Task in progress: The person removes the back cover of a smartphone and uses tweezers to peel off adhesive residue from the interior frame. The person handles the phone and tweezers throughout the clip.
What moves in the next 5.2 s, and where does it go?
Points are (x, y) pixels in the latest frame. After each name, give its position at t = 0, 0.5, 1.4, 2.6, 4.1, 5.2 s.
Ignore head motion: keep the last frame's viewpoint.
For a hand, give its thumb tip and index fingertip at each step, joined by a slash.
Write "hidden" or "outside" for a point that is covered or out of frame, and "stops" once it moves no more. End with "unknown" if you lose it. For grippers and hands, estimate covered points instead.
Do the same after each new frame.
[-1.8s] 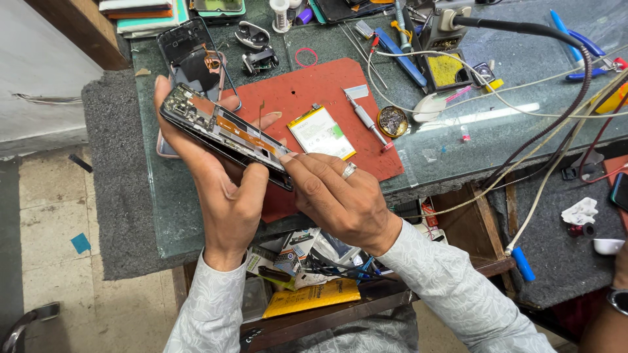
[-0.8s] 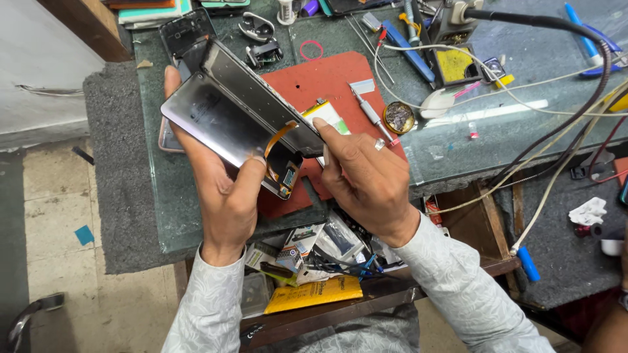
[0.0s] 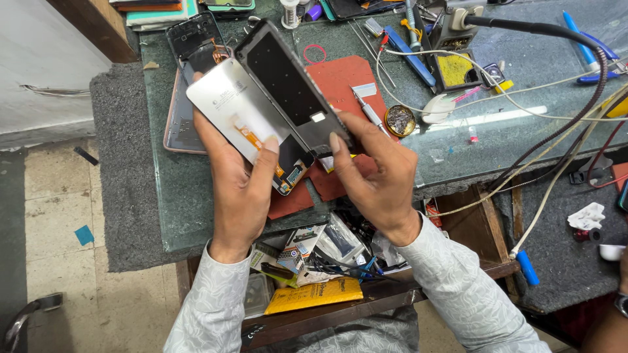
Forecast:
silver and black phone frame: (292, 88) (322, 100) (342, 116) (378, 102) (317, 147) (288, 192)
display panel with orange flex cable: (249, 124) (261, 122) (280, 130) (276, 126) (207, 44) (207, 44)
white battery with yellow edges: (329, 162) (329, 162) (329, 162) (329, 162) (329, 162) (325, 104)
left hand: (274, 140)/(203, 87) (268, 130)/(247, 88) (278, 140)/(269, 114) (278, 131)/(261, 112) (271, 110)/(255, 42) (282, 224)/(260, 159)
right hand: (334, 140)/(340, 115) (341, 133)/(333, 118) (341, 136)/(341, 106) (368, 115)/(367, 99) (339, 130)/(332, 112) (334, 95)/(335, 79)

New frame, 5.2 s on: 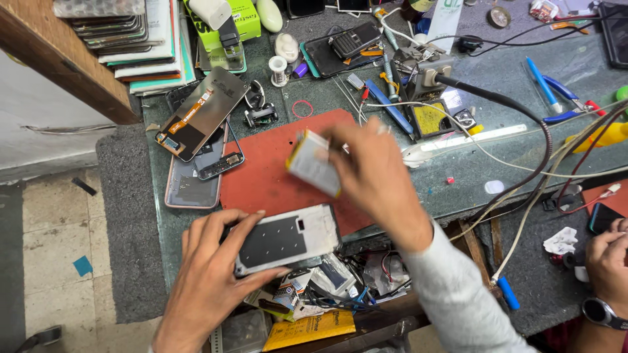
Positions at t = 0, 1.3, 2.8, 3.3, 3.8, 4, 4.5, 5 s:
silver and black phone frame: (285, 240) (309, 208) (307, 202) (304, 198) stops
white battery with yellow edges: (317, 163) (307, 118) stops
metal tweezers: (350, 101) (350, 101) (388, 238) (322, 226) (315, 237) (314, 237) (314, 237) (323, 230)
left hand: (280, 274)/(258, 214) (291, 218)/(266, 181) (252, 238)/(252, 250) (289, 247)/(250, 203) (295, 255)/(245, 198) (296, 254)/(244, 197) (297, 253)/(246, 197) (299, 249)/(248, 199)
right hand: (324, 153)/(325, 139) (336, 105)/(344, 92) (338, 228)/(330, 227) (294, 217)/(293, 202) (283, 225)/(282, 207) (282, 225)/(280, 207) (284, 224)/(281, 207) (295, 216)/(292, 202)

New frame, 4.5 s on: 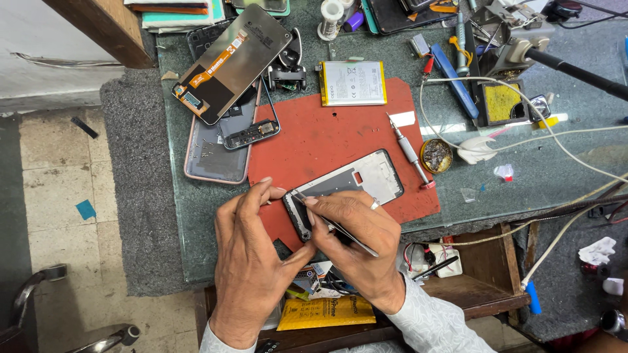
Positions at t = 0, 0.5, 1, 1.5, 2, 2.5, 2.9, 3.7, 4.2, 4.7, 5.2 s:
metal tweezers: (338, 227) (350, 221) (380, 208) (387, 206) (389, 203) (375, 214) (371, 213) (378, 213) (369, 223) (367, 230) (366, 220)
left hand: (319, 245)/(268, 181) (322, 243)/(269, 183) (324, 243)/(269, 183) (324, 242)/(269, 182) (324, 242)/(272, 180) (345, 236)/(315, 177) stops
right hand: (311, 218)/(311, 199) (324, 211)/(325, 196) (353, 194)/(358, 183) (354, 190)/(360, 180) (361, 187)/(367, 176) (353, 204)/(355, 192) (348, 203)/(352, 191) (354, 197)/(361, 188) (344, 204)/(350, 196) (344, 207)/(348, 198) (350, 203)/(355, 191)

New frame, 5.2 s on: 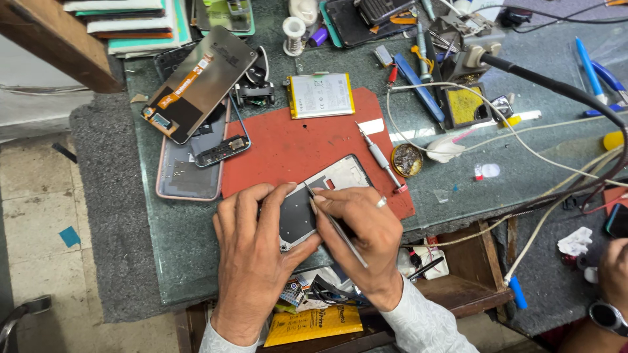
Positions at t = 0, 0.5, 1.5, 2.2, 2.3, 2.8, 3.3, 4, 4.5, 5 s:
metal tweezers: (337, 226) (360, 210) (368, 205) (365, 207) (366, 206) (370, 204) (378, 199) (370, 203) stops
right hand: (321, 210)/(324, 199) (341, 194)/(342, 186) (348, 187)/(352, 181) (342, 192)/(342, 182) (345, 191)/(346, 180) (348, 187)/(351, 180) (358, 183)/(360, 173) (348, 187)/(349, 180) (342, 192)/(342, 183) (346, 188)/(349, 181)

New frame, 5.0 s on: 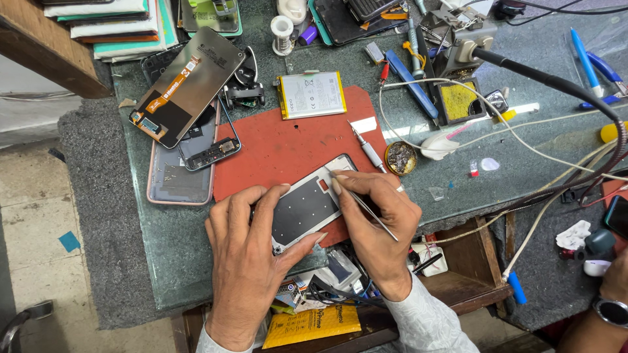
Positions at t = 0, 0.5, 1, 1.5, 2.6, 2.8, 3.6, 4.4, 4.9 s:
metal tweezers: (361, 204) (361, 207) (359, 207) (361, 207) (349, 214) (355, 209) (354, 209) (349, 212) (348, 218)
right hand: (338, 189)/(340, 181) (336, 190)/(337, 182) (337, 189)/(338, 183) (339, 186)/(343, 182) (328, 197)/(329, 193) (334, 191)/(336, 185) (329, 193)/(332, 187) (331, 194)/(333, 188) (326, 197)/(326, 193)

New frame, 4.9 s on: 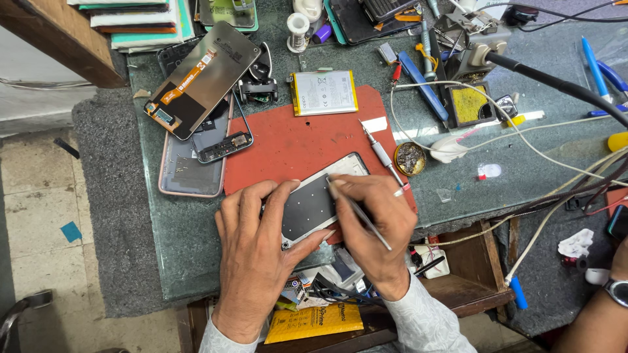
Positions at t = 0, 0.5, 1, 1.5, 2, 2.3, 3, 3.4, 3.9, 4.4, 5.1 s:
metal tweezers: (359, 214) (368, 207) (341, 229) (357, 224) (398, 238) (380, 259) (426, 222) (413, 230) (394, 233) (384, 240) (382, 237)
left hand: (328, 239)/(293, 183) (326, 239)/(293, 182) (324, 239)/(291, 183) (325, 240)/(291, 183) (327, 245)/(311, 213) (318, 251)/(319, 248) (273, 252)/(245, 218) (342, 229)/(312, 175) (346, 216)/(316, 165) stops
right hand: (338, 192)/(338, 188) (347, 188)/(341, 165) (327, 205)/(314, 184) (342, 195)/(329, 178) (401, 221)/(357, 224) (392, 246)/(356, 255) (425, 212)/(406, 186) (395, 222)/(396, 201) (377, 221)/(383, 211) (368, 220)/(376, 215) (365, 216)/(370, 211)

